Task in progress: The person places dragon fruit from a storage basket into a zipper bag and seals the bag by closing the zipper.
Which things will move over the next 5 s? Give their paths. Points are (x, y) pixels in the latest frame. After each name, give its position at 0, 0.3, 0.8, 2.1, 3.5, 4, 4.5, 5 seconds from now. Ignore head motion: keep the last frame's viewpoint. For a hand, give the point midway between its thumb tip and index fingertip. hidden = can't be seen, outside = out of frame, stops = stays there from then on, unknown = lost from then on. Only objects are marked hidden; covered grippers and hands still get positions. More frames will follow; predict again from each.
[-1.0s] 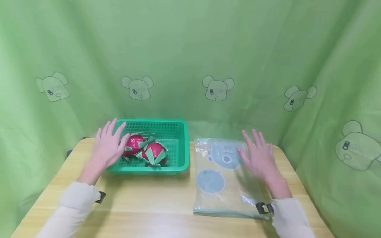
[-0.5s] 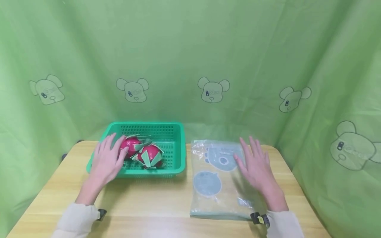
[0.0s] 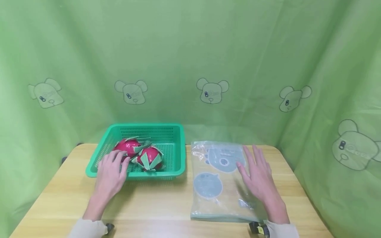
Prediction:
left hand: (138, 154) (139, 159) (144, 170) (147, 173) stops
right hand: (250, 154) (250, 155) (248, 160) (230, 183) (227, 197) (227, 194) (231, 196) (232, 186)

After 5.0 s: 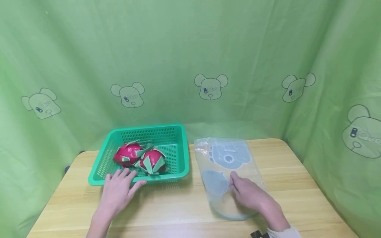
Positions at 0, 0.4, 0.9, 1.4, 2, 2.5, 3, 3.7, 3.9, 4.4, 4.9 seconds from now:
clear zipper bag with blue print: (230, 177) (230, 173) (230, 168) (239, 162) (251, 160) (270, 151) (283, 148) (279, 152) (289, 148) (286, 155) (275, 164)
right hand: (239, 184) (244, 174) (252, 162) (262, 150) (286, 142) (316, 142) (327, 144) (328, 146) (336, 150) (325, 148) (317, 147)

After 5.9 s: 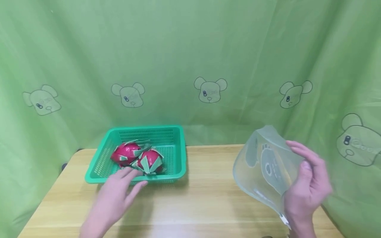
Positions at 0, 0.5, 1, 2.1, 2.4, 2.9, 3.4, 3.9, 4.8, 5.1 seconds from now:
clear zipper bag with blue print: (266, 169) (251, 170) (236, 170) (231, 164) (228, 164) (227, 167) (225, 165) (229, 164) (232, 164) (231, 161)
left hand: (157, 178) (213, 167) (224, 157) (220, 150) (219, 141) (222, 139) (217, 136) (224, 144) (223, 158) (222, 156)
right hand: (308, 153) (286, 153) (265, 150) (256, 132) (249, 133) (248, 132) (247, 139) (259, 130) (261, 135) (262, 134)

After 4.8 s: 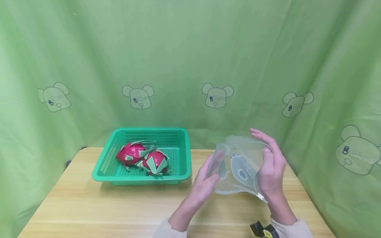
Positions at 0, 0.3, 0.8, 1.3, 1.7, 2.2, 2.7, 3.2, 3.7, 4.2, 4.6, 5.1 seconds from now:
left hand: (229, 161) (228, 159) (217, 157) (195, 153) (176, 152) (171, 163) (165, 165) (161, 163) (164, 161) (163, 159) (170, 160) (166, 158)

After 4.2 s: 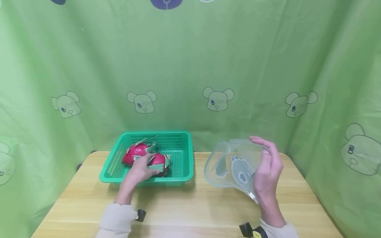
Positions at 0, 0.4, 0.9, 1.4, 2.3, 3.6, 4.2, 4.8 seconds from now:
clear zipper bag with blue print: (235, 167) (235, 166) (236, 162) (233, 160) (233, 159) (233, 159) (231, 158) (229, 157)
dragon fruit: (157, 164) (159, 163) (159, 162) (156, 159) (155, 149) (149, 140) (144, 138) (150, 139)
left hand: (166, 161) (173, 161) (169, 160) (167, 158) (159, 151) (147, 145) (141, 143) (146, 143)
right hand: (268, 143) (271, 144) (264, 135) (251, 129) (258, 127) (259, 129) (257, 129) (254, 127)

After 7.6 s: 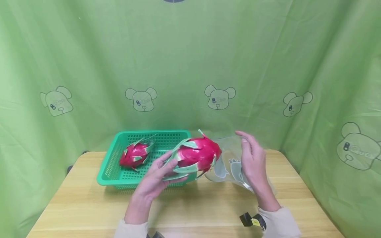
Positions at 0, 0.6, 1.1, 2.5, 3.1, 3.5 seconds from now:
dragon fruit: (198, 155) (204, 158) (207, 160) (209, 165) stops
left hand: (189, 153) (196, 156) (199, 158) (207, 161) stops
right hand: (248, 134) (245, 135) (242, 137) (228, 146) (225, 150) (230, 156)

